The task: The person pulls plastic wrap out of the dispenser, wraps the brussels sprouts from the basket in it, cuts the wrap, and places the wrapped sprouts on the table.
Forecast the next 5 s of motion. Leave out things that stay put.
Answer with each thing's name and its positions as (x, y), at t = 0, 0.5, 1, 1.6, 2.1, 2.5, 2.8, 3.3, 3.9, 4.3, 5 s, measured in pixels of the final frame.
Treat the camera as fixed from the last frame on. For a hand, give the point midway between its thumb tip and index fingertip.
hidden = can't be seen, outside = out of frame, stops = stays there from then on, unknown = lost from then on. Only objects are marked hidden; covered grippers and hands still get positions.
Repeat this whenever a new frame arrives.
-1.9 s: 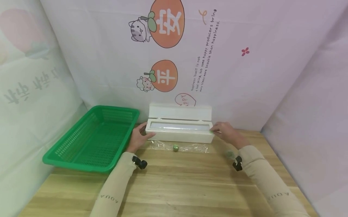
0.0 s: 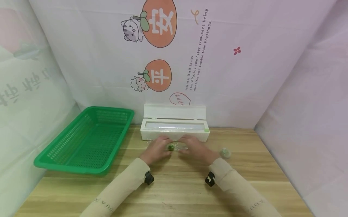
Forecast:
green brussels sprout: (171, 147) (171, 147) (171, 147) (173, 150) (173, 163) (173, 163) (174, 161) (174, 159) (174, 157) (174, 156) (174, 153)
clear plastic wrap sheet: (177, 146) (175, 146) (174, 146) (174, 147) (176, 152) (176, 154) (175, 156) (173, 157) (174, 156) (174, 155) (175, 152)
left hand: (175, 148) (175, 147) (175, 148) (177, 152) (177, 165) (177, 164) (176, 162) (176, 158) (177, 158) (177, 156) (178, 154)
right hand: (180, 146) (175, 148) (175, 148) (177, 152) (178, 165) (178, 164) (177, 163) (178, 161) (178, 157) (177, 158) (178, 152)

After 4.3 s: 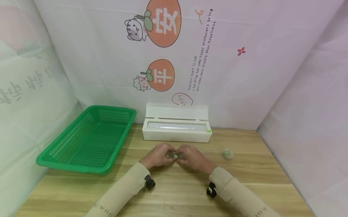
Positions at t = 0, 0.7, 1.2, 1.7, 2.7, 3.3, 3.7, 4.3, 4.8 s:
green brussels sprout: (176, 156) (176, 153) (176, 151) (175, 149) (174, 152) (174, 152) (172, 149) (166, 147) (165, 147)
clear plastic wrap sheet: (176, 156) (177, 153) (176, 151) (175, 149) (174, 152) (180, 154) (179, 149) stops
left hand: (179, 157) (180, 155) (179, 150) (178, 150) (178, 153) (181, 152) (177, 151) (171, 149) (170, 148)
right hand: (179, 159) (179, 153) (179, 153) (178, 150) (178, 155) (180, 152) (188, 146) (201, 145) (201, 146)

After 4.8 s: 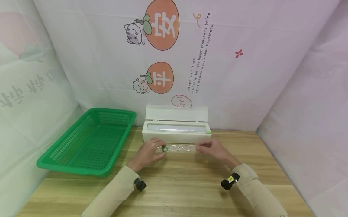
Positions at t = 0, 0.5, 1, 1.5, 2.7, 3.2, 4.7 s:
green brussels sprout: (165, 148) (164, 147) (167, 144) (167, 138) (169, 132) (170, 140) (188, 140)
clear plastic wrap sheet: (179, 148) (180, 147) (180, 145) (178, 141) (169, 136) (169, 141) (175, 143)
left hand: (170, 150) (170, 149) (171, 146) (171, 138) (172, 132) (175, 142) (164, 142)
right hand: (200, 148) (202, 146) (200, 146) (193, 147) (174, 151) (181, 138) (190, 141)

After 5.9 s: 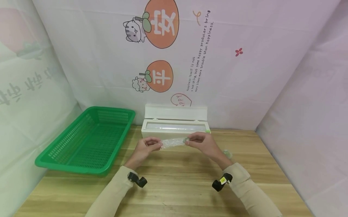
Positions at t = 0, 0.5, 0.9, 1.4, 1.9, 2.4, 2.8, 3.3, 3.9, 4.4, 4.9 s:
green brussels sprout: (186, 140) (179, 141) (175, 142) (181, 139) (179, 140) (176, 140) (175, 141) (180, 141) (175, 141) (167, 141) (166, 142)
left hand: (165, 143) (167, 143) (174, 142) (165, 137) (176, 139) (182, 141) (180, 142) (184, 143) (179, 142) (172, 143) (171, 143)
right hand: (190, 141) (184, 142) (179, 144) (184, 140) (182, 139) (180, 140) (183, 139) (175, 143) (179, 141) (184, 139) (182, 138)

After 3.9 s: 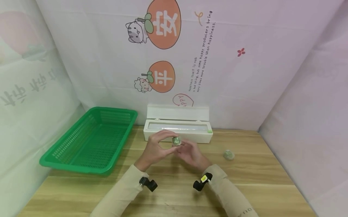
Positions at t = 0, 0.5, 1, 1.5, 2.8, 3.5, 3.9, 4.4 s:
green brussels sprout: (177, 141) (169, 142) (168, 142) (172, 144) (172, 146) (178, 143) (179, 144) (178, 146)
left hand: (181, 142) (174, 143) (173, 143) (177, 145) (180, 147) (180, 144) stops

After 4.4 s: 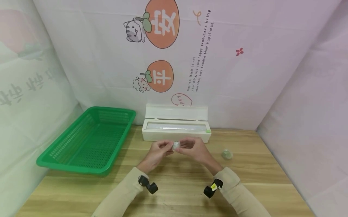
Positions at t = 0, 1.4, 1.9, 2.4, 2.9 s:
green brussels sprout: (176, 146) (192, 150) (210, 157) (219, 160) (220, 159)
clear plastic wrap sheet: (176, 146) (192, 150) (210, 157) (219, 160) (220, 159)
left hand: (177, 143) (195, 151) (213, 159) (221, 161) (222, 160)
right hand: (180, 146) (198, 150) (216, 158) (224, 161) (225, 161)

